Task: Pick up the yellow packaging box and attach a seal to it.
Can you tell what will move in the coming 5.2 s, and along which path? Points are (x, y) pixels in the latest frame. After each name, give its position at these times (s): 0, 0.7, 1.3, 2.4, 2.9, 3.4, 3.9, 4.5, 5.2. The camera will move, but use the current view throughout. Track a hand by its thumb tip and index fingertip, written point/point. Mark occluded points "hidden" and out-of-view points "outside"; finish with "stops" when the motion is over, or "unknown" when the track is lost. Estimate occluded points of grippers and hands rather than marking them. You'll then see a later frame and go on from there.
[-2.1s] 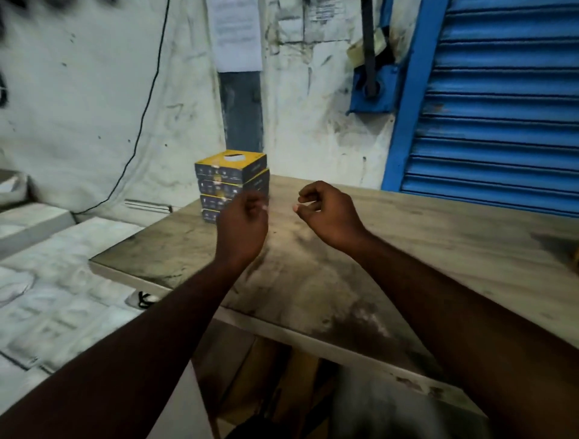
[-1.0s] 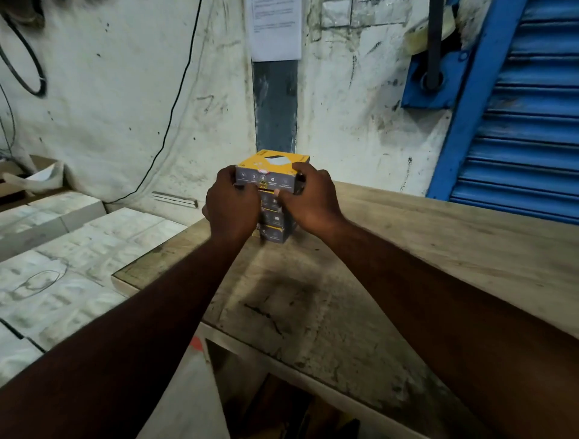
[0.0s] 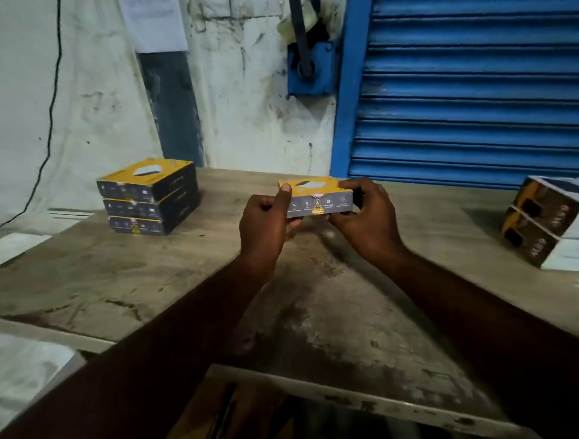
yellow and gray charger box: (314, 195) (351, 195) (348, 198) (351, 203) (351, 200) (360, 216) (365, 216) (372, 196) (371, 196)
small red-bordered white seal sticker: (318, 195) (352, 202) (357, 211) (366, 211) (352, 217) (326, 215) (338, 192) (352, 164) (390, 182)
left hand: (285, 186)/(282, 206) (338, 188)/(328, 189) (337, 199)/(321, 188) (344, 199)/(326, 194) (336, 196)/(327, 187) (336, 185)/(332, 186) (351, 188)/(342, 177) (342, 192)/(334, 174) (358, 193)/(353, 162)
right hand: (323, 212)/(340, 184) (356, 221)/(372, 194) (356, 223)/(357, 205) (361, 214)/(363, 210) (369, 207)/(366, 209) (371, 208)/(377, 189) (370, 205)/(382, 186) (391, 190)/(401, 188) (378, 194)/(385, 175)

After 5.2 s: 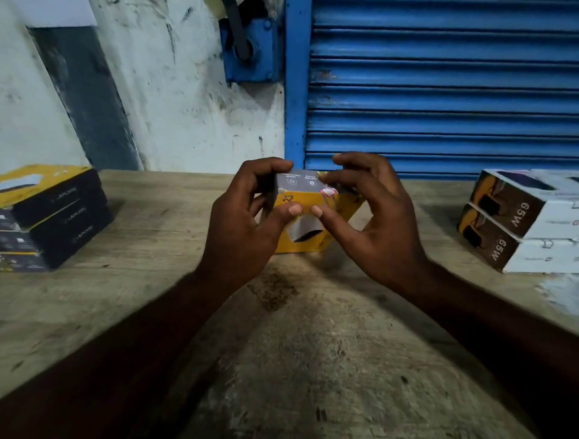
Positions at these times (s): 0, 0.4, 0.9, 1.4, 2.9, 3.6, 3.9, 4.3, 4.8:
yellow and gray charger box: (309, 210) (307, 208) (309, 209) (311, 209) (317, 229) stops
small red-bordered white seal sticker: (329, 192) (325, 191) (325, 191) (326, 188) (324, 176) (326, 175) stops
left hand: (296, 204)/(285, 164) (292, 203)/(281, 165) (293, 203)/(280, 165) (294, 203)/(280, 165) (296, 195)/(279, 167) (295, 195)/(280, 171) (288, 193)/(276, 173) (295, 195)/(280, 173) (295, 196)/(278, 173)
right hand: (321, 203)/(329, 178) (326, 198)/(337, 183) (321, 205)/(334, 189) (323, 197)/(333, 180) (328, 184)/(332, 157) (328, 182)/(328, 173) (330, 176)/(332, 167) (328, 171)/(331, 168) (326, 174)/(326, 164)

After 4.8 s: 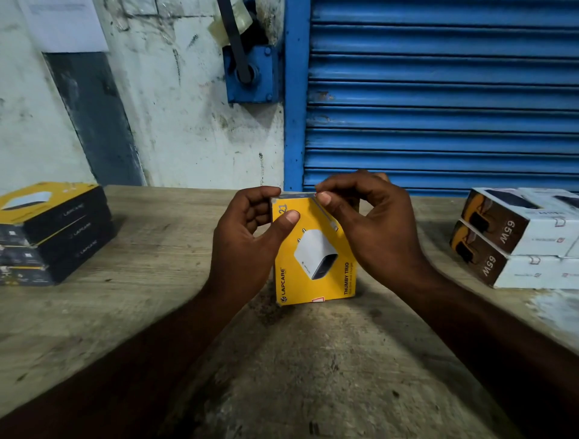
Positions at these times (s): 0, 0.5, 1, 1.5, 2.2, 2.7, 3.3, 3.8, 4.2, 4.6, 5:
small red-bordered white seal sticker: (320, 191) (319, 191) (321, 195) (313, 201) (315, 196) stops
right hand: (319, 194)/(319, 186) (325, 191)/(321, 186) (325, 190)/(321, 186) (313, 198)/(312, 192) (316, 195)/(313, 188) (315, 198)/(314, 188) (313, 198)/(315, 188) (314, 200)/(319, 191) (316, 200)/(323, 187) (316, 196)/(332, 174) (317, 194)/(332, 173)

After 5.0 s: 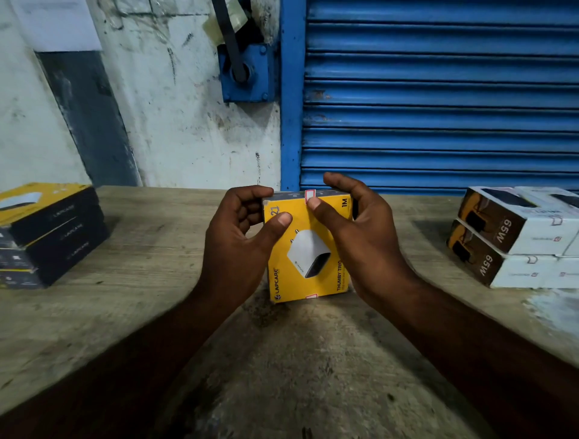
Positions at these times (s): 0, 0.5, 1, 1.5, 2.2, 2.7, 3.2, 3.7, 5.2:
left hand: (287, 213)/(269, 192) (287, 214)/(269, 191) (286, 216)/(269, 192) (287, 215)/(270, 191) (287, 215)/(271, 192) (287, 215)/(270, 192) (287, 214)/(270, 191) (287, 214)/(271, 192) (276, 224)/(283, 190)

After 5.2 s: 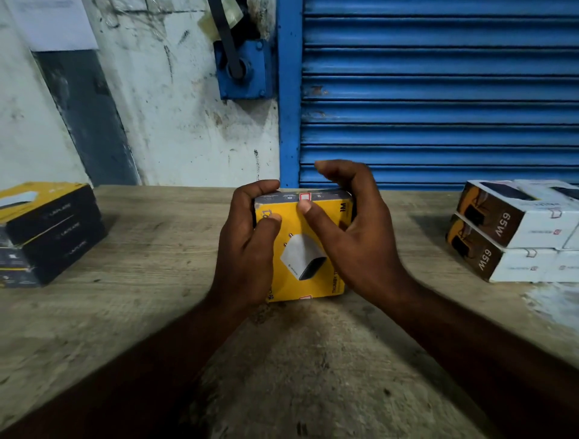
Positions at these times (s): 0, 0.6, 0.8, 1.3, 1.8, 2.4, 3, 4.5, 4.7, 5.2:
yellow and gray charger box: (302, 245) (301, 246) (303, 246) (302, 247) (303, 247) (293, 250) (297, 216) (292, 219) (294, 218) (301, 217)
small red-bordered white seal sticker: (305, 196) (306, 200) (306, 201) (304, 204) (307, 203) (294, 206) (296, 211) hidden (297, 226) (304, 225)
left hand: (271, 219)/(277, 185) (267, 222)/(275, 187) (268, 224)/(276, 188) (269, 221)/(275, 188) (283, 207)/(275, 186) (290, 209)/(265, 181) (283, 207)/(270, 183) (295, 226)/(269, 191) (285, 222)/(269, 191) (283, 219)/(275, 185)
right hand: (307, 198)/(321, 172) (304, 205)/(300, 194) (307, 204)/(304, 194) (309, 206)/(307, 191) (314, 204)/(316, 185) (311, 213)/(310, 186) (311, 222)/(321, 191) (308, 221)/(307, 205) (302, 225)/(309, 202) (321, 214)/(318, 201)

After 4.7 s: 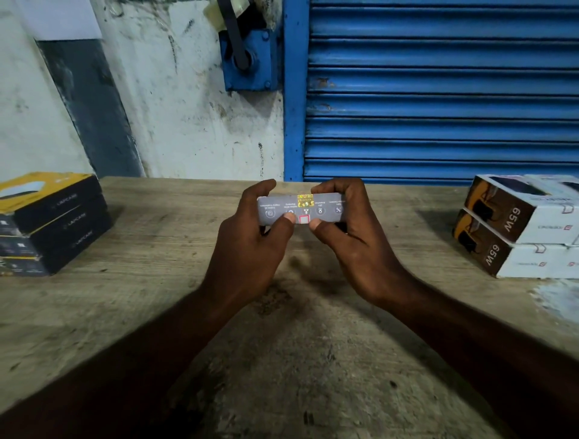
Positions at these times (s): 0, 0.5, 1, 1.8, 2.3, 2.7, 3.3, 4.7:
yellow and gray charger box: (301, 210) (308, 209) (302, 211) (312, 228) (307, 229) (301, 225) (311, 207) (295, 230)
small red-bordered white seal sticker: (304, 218) (312, 217) (305, 215) (315, 192) (309, 179) (298, 171) (320, 163) hidden
left hand: (292, 214)/(276, 182) (291, 211)/(283, 176) (308, 219)/(273, 166) (296, 212)/(267, 154) (277, 187)/(264, 164) (285, 201)/(260, 172) (293, 220)/(291, 210) (276, 210)/(280, 214)
right hand: (309, 217)/(317, 194) (329, 206)/(326, 193) (324, 210)/(317, 199) (322, 197)/(331, 165) (320, 204)/(331, 178) (315, 216)/(326, 196) (323, 209)/(336, 194) (308, 236)/(305, 216)

